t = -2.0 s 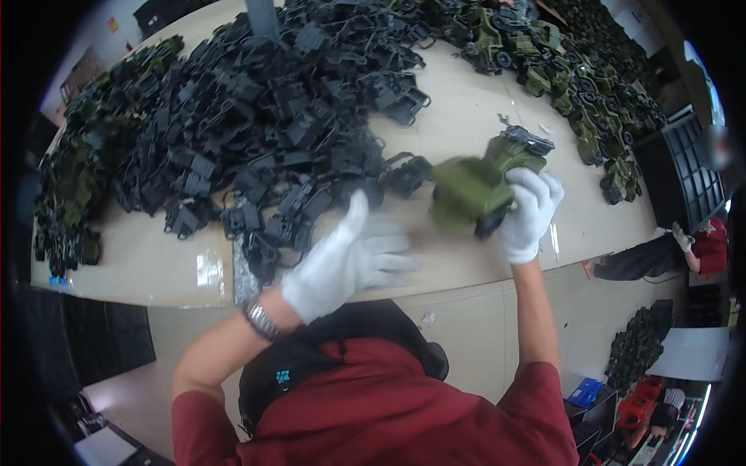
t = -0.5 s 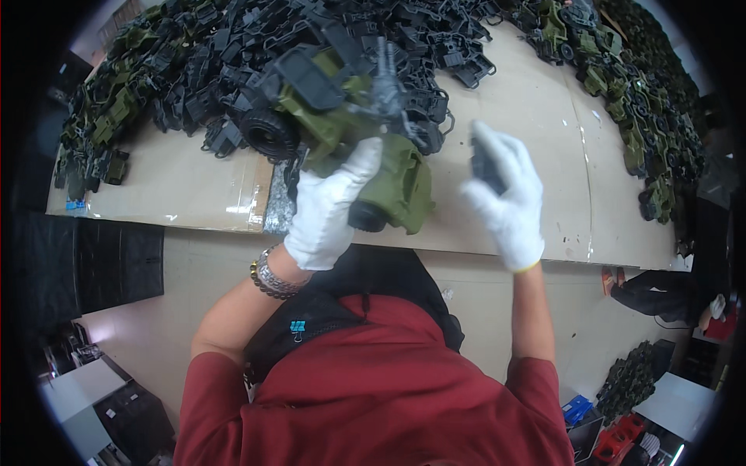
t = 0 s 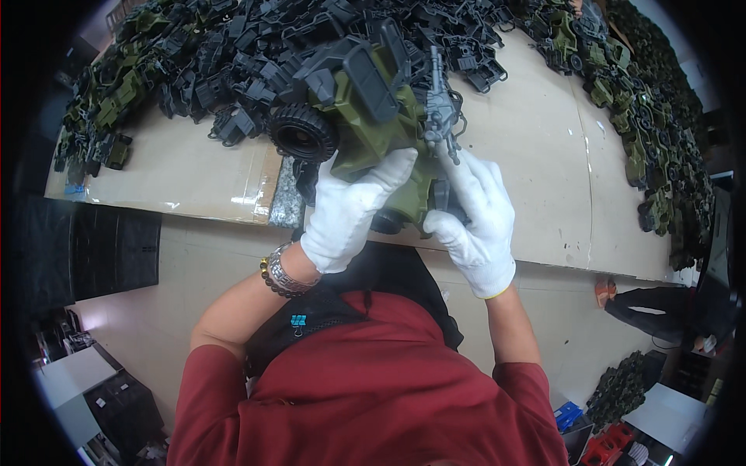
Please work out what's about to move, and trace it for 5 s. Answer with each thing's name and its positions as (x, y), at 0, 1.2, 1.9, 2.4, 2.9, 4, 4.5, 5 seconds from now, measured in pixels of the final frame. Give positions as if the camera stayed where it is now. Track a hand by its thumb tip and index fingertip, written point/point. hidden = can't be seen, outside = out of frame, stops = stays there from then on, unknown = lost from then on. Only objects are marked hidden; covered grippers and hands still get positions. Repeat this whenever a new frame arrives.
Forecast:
green toy jeep: (361, 134) (311, 95) hidden hidden hidden hidden hidden hidden
dark gray plastic jeep part: (443, 198) (378, 106) hidden hidden hidden hidden hidden hidden
green toy jeep: hidden hidden outside (532, 36) (494, 179) (332, 191) stops
dark gray plastic jeep part: hidden hidden hidden hidden hidden (471, 176) (408, 188) (476, 184)
left hand: (403, 162)/(402, 141) (274, 56)/(319, 64) (120, 91)/(144, 61) (133, 134)/(141, 107) (399, 163)/(450, 176) (309, 176)/(354, 147) (324, 180)/(363, 152) (323, 173)/(353, 146)
right hand: (412, 232)/(442, 149) (440, 165)/(486, 54) (510, 3)/outside (549, 47)/(552, 26) (460, 127)/(468, 95) (524, 159)/(523, 148) (409, 211)/(411, 163) (473, 197)/(496, 170)

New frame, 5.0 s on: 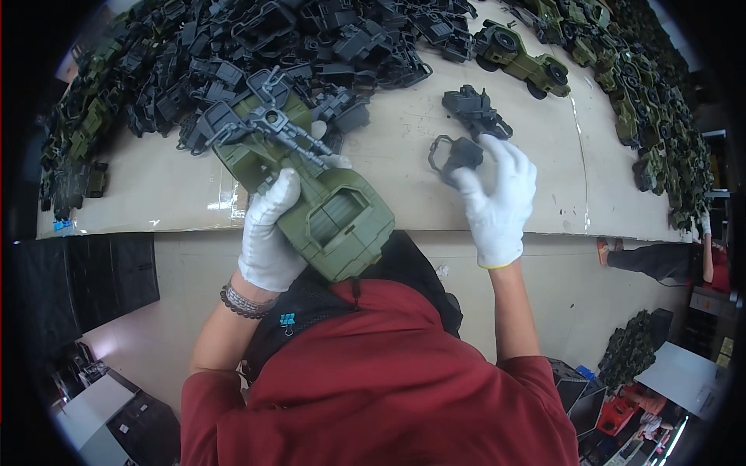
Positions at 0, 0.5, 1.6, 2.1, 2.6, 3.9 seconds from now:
green toy jeep: (303, 184) (309, 146) (305, 132) (297, 156) hidden hidden
dark gray plastic jeep part: (457, 157) (459, 167) (408, 178) hidden hidden hidden
green toy jeep: (522, 58) (522, 58) (522, 58) (522, 58) (515, 62) (307, 156)
dark gray plastic jeep part: (476, 111) (476, 111) (476, 111) (476, 111) (476, 111) (521, 119)
left hand: (286, 171)/(319, 136) (336, 138)/(334, 120) (315, 122)/(331, 103) (259, 142)/(334, 132) unknown
right hand: (456, 172)/(477, 140) (426, 195)/(454, 147) (374, 255)/(395, 125) (337, 270)/(373, 105) (543, 94)/(552, 62) (534, 131)/(539, 119)

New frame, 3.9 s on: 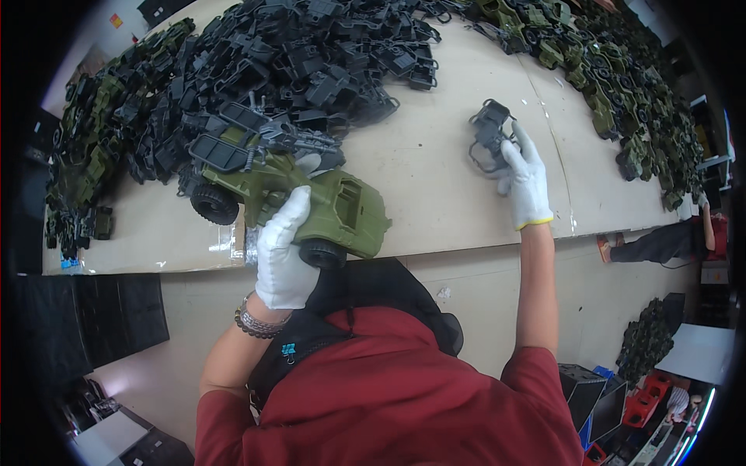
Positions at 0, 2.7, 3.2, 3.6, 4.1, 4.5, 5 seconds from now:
green toy jeep: (291, 198) (78, 109) hidden hidden hidden hidden hidden
green toy jeep: hidden hidden hidden outside (466, 43) (466, 80) (461, 76)
left hand: (295, 193)/(311, 165) (69, 115)/(78, 106) (104, 118)/(98, 114) (108, 128)/(109, 124) (119, 113)/(113, 117) (167, 130)/(151, 115) (435, 239)/(457, 191)
right hand: (503, 144)/(509, 131) outside outside (441, 7)/(448, 10) (491, 63)/(486, 62) (498, 111)/(504, 110) (492, 90)/(501, 75)

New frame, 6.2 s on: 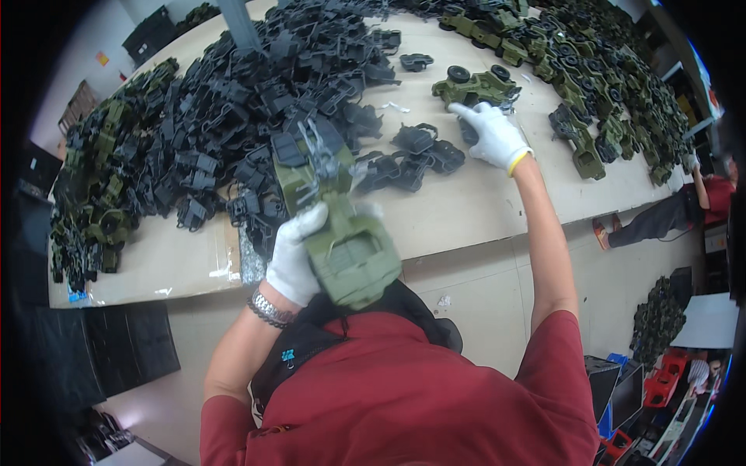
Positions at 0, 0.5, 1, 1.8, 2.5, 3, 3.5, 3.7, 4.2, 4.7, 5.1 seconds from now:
green toy jeep: (338, 221) (331, 197) (332, 192) (316, 187) (128, 126) hidden hidden hidden hidden hidden hidden
dark gray plastic jeep part: (469, 129) (487, 191) (411, 219) (383, 201) hidden hidden hidden hidden hidden hidden hidden
green toy jeep: (476, 89) (476, 89) (476, 89) (476, 89) (488, 90) (476, 60) (357, 189) (322, 202) (304, 227) (312, 199) (313, 208)
dark gray plastic jeep part: hidden hidden hidden hidden hidden hidden hidden (477, 146) (477, 146) (494, 143) (491, 164)
left hand: (309, 198)/(366, 205) (330, 191)/(348, 173) (350, 197)/(349, 180) (281, 167)/(330, 150) (93, 130)/(116, 122) (248, 120)/(261, 109) (327, 170)/(378, 194) (276, 202)/(347, 203) (248, 226)/(328, 229) (289, 196)/(325, 172) (306, 208)/(329, 187)
right hand: (478, 143)/(454, 108) (475, 205)/(500, 179) (392, 258)/(400, 188) (364, 318)/(393, 169) (454, 107)/(470, 87) (490, 72)/(492, 62) (437, 103)/(444, 65) (474, 112)/(478, 93) outside (480, 149)/(482, 131) (485, 170)/(500, 139)

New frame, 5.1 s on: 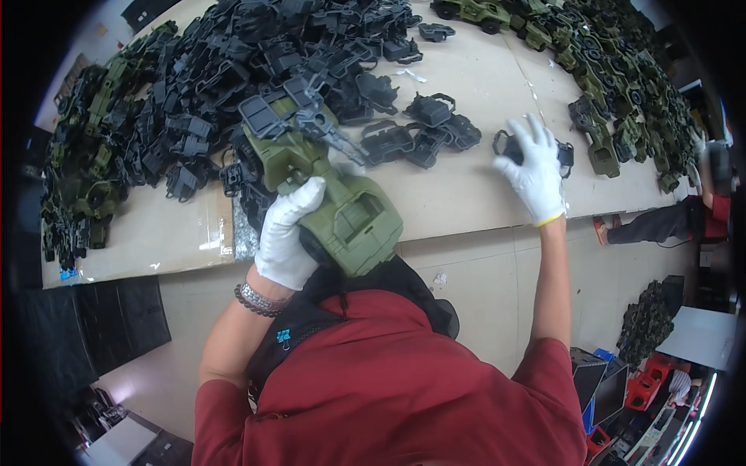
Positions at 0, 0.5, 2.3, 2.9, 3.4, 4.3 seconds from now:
green toy jeep: (321, 181) (292, 179) (65, 121) hidden hidden hidden
dark gray plastic jeep part: (511, 148) (397, 203) hidden hidden hidden hidden
dark gray plastic jeep part: (564, 157) (564, 157) (561, 150) (547, 179) (519, 229) (527, 181)
green toy jeep: (594, 135) (594, 135) (594, 135) (587, 134) (447, 132) (309, 170)
left hand: (313, 181)/(339, 158) (340, 178)/(335, 155) (56, 128)/(56, 119) (262, 172)/(266, 150) (442, 237)/(428, 132) (314, 179)/(323, 159)
right hand: (504, 153)/(521, 123) (378, 247)/(386, 165) (550, 154)/(564, 142) (592, 176)/(596, 160) (507, 260)/(486, 187) (516, 193)/(531, 172)

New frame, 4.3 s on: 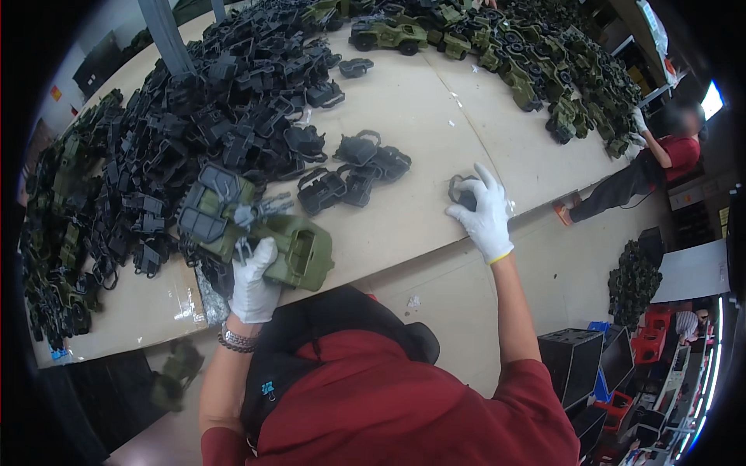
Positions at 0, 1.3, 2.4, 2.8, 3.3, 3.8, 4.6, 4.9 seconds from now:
dark gray plastic jeep part: (466, 192) (294, 226) hidden hidden hidden hidden hidden hidden
green toy jeep: (256, 231) (222, 248) (88, 313) (88, 305) (80, 302) (64, 300) (70, 309) hidden
green toy jeep: hidden hidden (45, 207) (61, 182) (60, 185) (53, 219) hidden hidden
left hand: (261, 240)/(267, 218) (202, 235)/(276, 206) (77, 310)/(85, 295) (76, 304)/(78, 293) (78, 291)/(79, 288) (57, 290)/(58, 293) (112, 308)/(87, 284) (92, 317)/(76, 304)
right hand: (460, 206)/(469, 182) (282, 362)/(260, 253) (85, 194)/(84, 161) (78, 200)/(71, 167) (67, 181)/(58, 181) (39, 217)/(53, 195) (81, 210)/(72, 159) (82, 194)/(69, 161)

